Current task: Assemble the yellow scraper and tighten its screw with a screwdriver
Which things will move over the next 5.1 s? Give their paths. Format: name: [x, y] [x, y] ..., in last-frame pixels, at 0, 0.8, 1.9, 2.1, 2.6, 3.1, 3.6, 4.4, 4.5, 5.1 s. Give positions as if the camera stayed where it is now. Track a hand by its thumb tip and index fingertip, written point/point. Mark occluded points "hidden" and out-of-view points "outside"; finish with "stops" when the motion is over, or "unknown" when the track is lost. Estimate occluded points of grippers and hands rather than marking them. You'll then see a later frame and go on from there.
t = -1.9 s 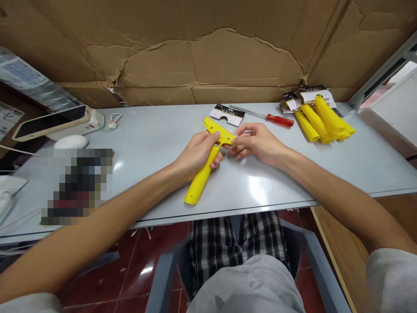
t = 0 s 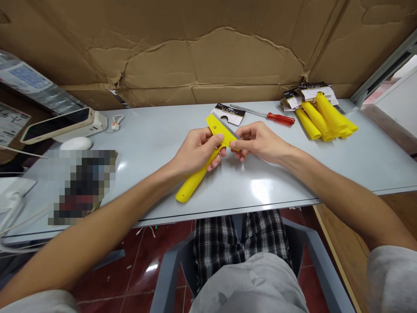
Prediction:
yellow scraper handle: [201, 170] [199, 169] [200, 175] [199, 174] [199, 174] [197, 176] [197, 178] [200, 181] stops
yellow clamp plate: [222, 131] [223, 137] [227, 143] [227, 141] [227, 142] [229, 146] [230, 147] [229, 145] stops
metal scraper blade: [225, 125] [226, 132] [227, 133] [229, 137] [230, 137] [232, 142] [234, 145] hidden hidden hidden
small metal screw: hidden hidden hidden hidden [255, 140] [253, 139] [248, 134] [225, 138] [225, 139] hidden
left hand: [226, 138]/[226, 145] [223, 141]/[221, 151] [228, 147]/[224, 160] [226, 145]/[223, 158] [225, 145]/[223, 158] [226, 150]/[223, 161] [227, 153]/[225, 161] [230, 149]/[227, 157] stops
right hand: [221, 151]/[235, 150] [242, 129]/[249, 130] [226, 148]/[230, 153] [234, 131]/[241, 137] [262, 129]/[258, 128] [258, 142]/[254, 142] [251, 134]/[248, 137] [219, 143]/[227, 142] [220, 142]/[227, 141] [222, 141]/[232, 129]

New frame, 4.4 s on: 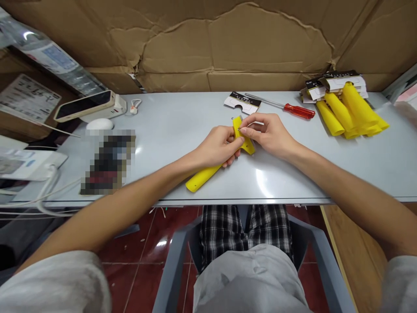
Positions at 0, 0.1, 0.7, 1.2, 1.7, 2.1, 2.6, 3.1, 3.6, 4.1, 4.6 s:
metal scraper blade: hidden hidden hidden hidden [243, 124] [244, 124] [250, 132] [250, 128] [250, 130] [253, 135] [248, 128]
small metal screw: [239, 128] [239, 128] hidden hidden [234, 121] [234, 120] [238, 129] [237, 126] [238, 127] [241, 131] [237, 125]
left hand: [243, 139]/[240, 147] [243, 139]/[239, 148] [241, 140]/[240, 149] [243, 141]/[242, 150] [239, 135]/[236, 147] [241, 134]/[238, 144] [246, 145]/[243, 151] [244, 140]/[239, 151] [247, 140]/[240, 152] [253, 149]/[244, 155] [247, 140]/[240, 149]
right hand: [234, 132]/[241, 132] [234, 131]/[240, 131] [236, 130]/[247, 119] [236, 130]/[251, 120] [272, 107]/[279, 111] [265, 114]/[270, 121] [247, 143]/[253, 140] [247, 138]/[253, 136] [248, 146]/[253, 143] [254, 161]/[271, 158] [253, 149]/[268, 152]

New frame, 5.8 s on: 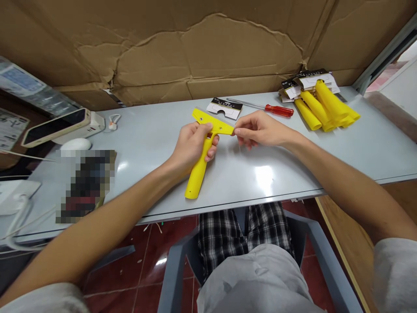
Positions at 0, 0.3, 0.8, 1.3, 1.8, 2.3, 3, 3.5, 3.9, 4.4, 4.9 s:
yellow scraper handle: [201, 163] [203, 163] [203, 165] [201, 174] [199, 174] [202, 173] [202, 170] [201, 169] [201, 168] [202, 169] [199, 166]
yellow clamp plate: [213, 123] [214, 125] [214, 125] [228, 138] [226, 137] [225, 135] [221, 129] [219, 129] [219, 128] [220, 128] [215, 125]
metal scraper blade: [216, 117] [216, 119] [217, 118] [228, 130] [226, 125] [227, 128] [224, 124] [221, 123] [221, 122] [223, 123] [218, 120]
small metal screw: [203, 119] [203, 120] [203, 120] [219, 131] [218, 130] [217, 128] [211, 124] [209, 124] [209, 122] [210, 123] [205, 120]
left hand: [213, 126]/[212, 134] [214, 126]/[214, 135] [215, 128]/[216, 135] [228, 143]/[227, 157] [229, 141]/[226, 154] [227, 137]/[225, 152] [224, 136]/[222, 144] [221, 132]/[220, 141] [220, 132]/[219, 140] [219, 131]/[221, 141] [216, 129]/[216, 138]
right hand: [229, 135]/[235, 140] [227, 138]/[236, 140] [227, 136]/[234, 138] [224, 132]/[238, 139] [219, 135]/[233, 143] [220, 131]/[239, 145] [222, 141]/[229, 148] [221, 131]/[232, 145] [227, 131]/[236, 135] [228, 134]/[236, 138] [221, 133]/[233, 142]

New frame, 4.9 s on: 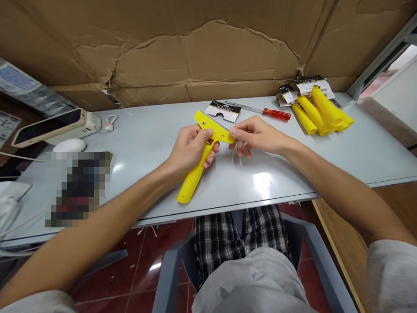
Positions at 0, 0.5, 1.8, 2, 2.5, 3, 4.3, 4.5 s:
yellow clamp plate: [214, 128] [215, 129] [232, 118] [240, 117] [233, 126] [236, 132] [229, 128] [229, 128]
metal scraper blade: [217, 123] [219, 124] [224, 135] [221, 134] [221, 134] [220, 134] [219, 129] [218, 129]
left hand: [214, 132]/[215, 140] [217, 133]/[218, 143] [223, 138]/[221, 145] [222, 139]/[221, 146] [222, 141]/[223, 146] [224, 137]/[224, 146] [228, 130]/[223, 145] [224, 130]/[220, 146]
right hand: [220, 136]/[232, 145] [223, 139]/[225, 140] [223, 135]/[234, 134] [224, 138]/[238, 135] [227, 140]/[239, 139] [231, 140]/[237, 138] [222, 140]/[230, 140] [222, 142]/[229, 140]

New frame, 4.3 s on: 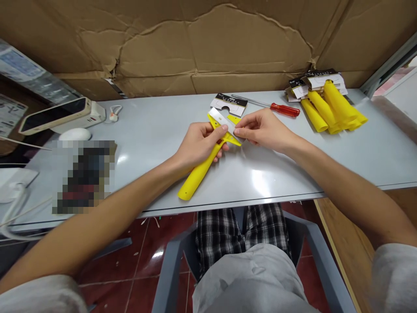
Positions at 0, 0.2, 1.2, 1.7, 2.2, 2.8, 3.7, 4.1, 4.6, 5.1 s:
yellow scraper handle: [202, 167] [201, 167] [196, 165] [196, 165] [199, 167] [200, 165] [195, 158] stops
yellow clamp plate: [235, 120] [235, 120] [235, 120] [235, 120] [239, 125] [233, 131] [223, 140] [230, 141] [234, 145] [245, 130]
metal scraper blade: [225, 123] [224, 122] [223, 124] [223, 123] [226, 126] [226, 126] [216, 115] stops
left hand: [234, 124]/[228, 140] [230, 124]/[225, 140] [224, 119]/[220, 133] [224, 122]/[219, 135] [225, 125]/[223, 136] [224, 124]/[221, 135] [213, 113]/[212, 125] [213, 111]/[211, 123] [214, 114]/[211, 122] [214, 115]/[212, 123]
right hand: [227, 134]/[235, 135] [227, 136]/[235, 135] [253, 119]/[258, 120] [250, 126]/[253, 127] [245, 130]/[247, 129] [236, 121]/[242, 120] [241, 142]/[235, 138] [240, 141]/[237, 137] [241, 135]/[241, 138] [245, 132]/[248, 132]

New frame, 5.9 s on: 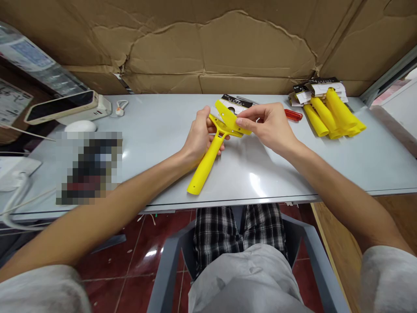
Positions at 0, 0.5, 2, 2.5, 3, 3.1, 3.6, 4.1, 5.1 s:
yellow scraper handle: [207, 161] [209, 162] [211, 160] [207, 160] [208, 167] [208, 168] [211, 173] [211, 172] [207, 157]
yellow clamp plate: [231, 118] [229, 123] [230, 124] [229, 125] [234, 132] [236, 134] [239, 138] [237, 137] [234, 127]
metal scraper blade: hidden hidden [233, 119] [233, 121] [237, 127] [240, 129] [234, 119] [231, 119] [238, 121]
small metal screw: hidden hidden hidden [265, 135] [263, 138] [263, 137] [233, 131] [231, 129] [228, 120]
left hand: [214, 96]/[227, 126] [216, 98]/[229, 127] [231, 131]/[229, 131] [228, 131]/[230, 134] [234, 138]/[236, 142] [235, 141]/[238, 144] [238, 143]/[240, 147] [237, 142]/[239, 146] [232, 136]/[230, 118]
right hand: [230, 120]/[235, 121] [232, 121]/[232, 122] [226, 127]/[232, 127] [264, 139]/[268, 133] [261, 145]/[268, 140] [259, 144]/[269, 140] [230, 131]/[233, 133] [226, 129]/[230, 129] [237, 130]/[238, 131]

